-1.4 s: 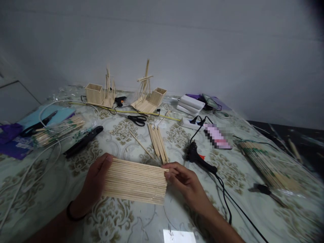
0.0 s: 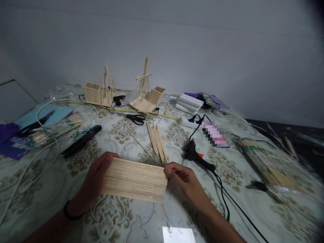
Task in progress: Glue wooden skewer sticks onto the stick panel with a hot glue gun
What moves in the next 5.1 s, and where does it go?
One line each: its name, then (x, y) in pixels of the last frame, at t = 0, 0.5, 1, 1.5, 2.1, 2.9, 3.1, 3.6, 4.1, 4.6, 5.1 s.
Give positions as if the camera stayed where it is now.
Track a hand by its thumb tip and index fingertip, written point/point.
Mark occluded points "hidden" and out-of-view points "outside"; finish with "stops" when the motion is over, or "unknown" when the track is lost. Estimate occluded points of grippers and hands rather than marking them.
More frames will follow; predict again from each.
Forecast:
wooden skewer stick panel: (136, 180) (137, 179) (137, 180) (136, 180) (135, 179) (136, 179) (136, 180) (141, 187) stops
left hand: (114, 155)/(119, 164) (115, 156)/(118, 164) (122, 165)/(120, 170) (121, 165)/(118, 171) (119, 165)/(116, 171) (120, 164)/(117, 170) (120, 166)/(118, 172) (128, 175)/(126, 180) (128, 174)/(126, 180) (129, 178)/(130, 176) (134, 185)/(136, 183)
right hand: (164, 167)/(163, 176) (168, 169)/(166, 178) (167, 172)/(165, 181) (165, 173)/(164, 181) (164, 172)/(159, 172) (166, 171)/(161, 170) (164, 175)/(161, 169) (154, 182)/(154, 183) (156, 181)/(156, 186) (159, 184)/(159, 189) (158, 190)/(157, 193)

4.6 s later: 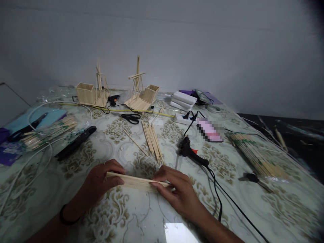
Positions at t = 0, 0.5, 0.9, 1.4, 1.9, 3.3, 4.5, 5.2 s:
wooden skewer stick panel: (137, 183) (135, 185) (135, 186) (135, 186) (135, 186) (135, 194) (136, 193) (137, 192)
left hand: (124, 178)/(124, 176) (128, 184)/(130, 182) (126, 183)/(127, 186) (128, 184)/(133, 178) (126, 185)/(133, 185) (132, 194)/(133, 195) (130, 190)/(131, 191) (123, 184)/(121, 185)
right hand: (153, 182)/(153, 187) (151, 187)/(150, 190) (150, 189)/(148, 191) (152, 187)/(150, 188) (147, 194)/(146, 184) (147, 196)/(145, 191) (147, 196)/(142, 193) (155, 188)/(157, 190)

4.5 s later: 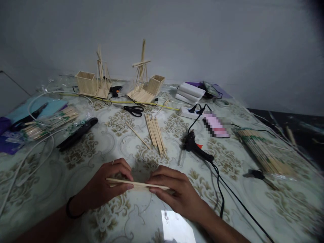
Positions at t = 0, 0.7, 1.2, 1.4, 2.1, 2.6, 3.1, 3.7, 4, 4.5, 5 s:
wooden skewer stick panel: (138, 186) (139, 185) (140, 178) (140, 171) (142, 176) (142, 175) (142, 176) (141, 172) (141, 170) (141, 169) (138, 168)
left hand: (132, 183)/(133, 183) (125, 177)/(123, 178) (126, 178)/(125, 170) (127, 176)/(120, 149) (117, 184)/(128, 165) (120, 182)/(124, 168) (119, 181)/(124, 168) (116, 175)/(121, 165) (118, 177)/(121, 165) (118, 176)/(121, 165) (117, 170)/(120, 164)
right hand: (150, 189)/(144, 186) (158, 182)/(160, 184) (161, 181)/(155, 178) (168, 186)/(158, 179) (167, 191)/(164, 190) (167, 191)/(165, 189) (164, 197)/(163, 193) (169, 189)/(168, 190) (172, 186)/(169, 189) (172, 183)/(168, 185) (162, 182)/(158, 182)

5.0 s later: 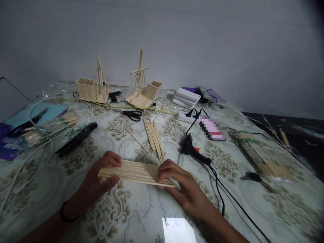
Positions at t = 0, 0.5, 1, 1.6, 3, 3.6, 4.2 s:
wooden skewer stick panel: (138, 173) (136, 172) (136, 175) (141, 175) (138, 170) (141, 165) (143, 167)
left hand: (117, 175)/(119, 169) (120, 173)/(118, 170) (122, 175)/(118, 171) (125, 176)/(125, 171) (118, 159)/(118, 159) (119, 164)/(121, 157) (120, 165)/(120, 169)
right hand: (161, 186)/(158, 186) (158, 182)/(155, 182) (157, 182)/(156, 182) (162, 181)/(160, 181) (159, 166)/(165, 179) (165, 159)/(163, 163) (168, 159)/(167, 162)

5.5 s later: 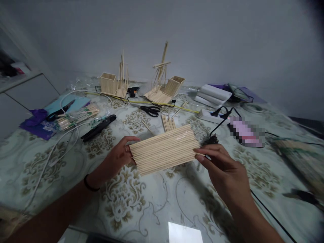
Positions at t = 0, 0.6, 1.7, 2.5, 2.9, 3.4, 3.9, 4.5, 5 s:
wooden skewer stick panel: (164, 149) (162, 151) (165, 145) (160, 144) (161, 146) stops
black hot glue gun: (213, 141) (213, 141) (217, 150) (205, 178) (190, 189) (188, 189) (190, 190) (197, 186) (200, 184)
left hand: (135, 159)/(139, 142) (141, 158)/(141, 151) (142, 160)/(166, 143) (141, 162)/(161, 142) (143, 166)/(163, 142) (145, 166)/(165, 144) stops
right hand: (195, 154)/(194, 150) (193, 154)/(194, 144) (216, 155)/(212, 148) (182, 171)/(180, 172) (170, 184)/(177, 193) (169, 185)/(170, 183) (169, 185)/(173, 188) (176, 183)/(176, 170) (176, 177)/(177, 172)

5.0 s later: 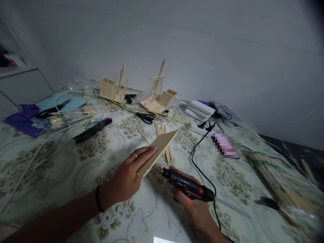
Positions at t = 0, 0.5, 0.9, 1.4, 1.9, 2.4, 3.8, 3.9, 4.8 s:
black hot glue gun: (188, 186) (189, 183) (188, 182) (190, 181) (191, 179) (194, 177) (198, 174) (199, 173) (204, 172)
right hand: (167, 182)/(168, 177) (168, 183)/(168, 181) (168, 181)/(169, 169) (168, 178)/(170, 177) (171, 174)/(175, 181) (173, 171)/(176, 181) (179, 165)/(185, 180) (180, 165)/(186, 179) (184, 163)/(184, 172)

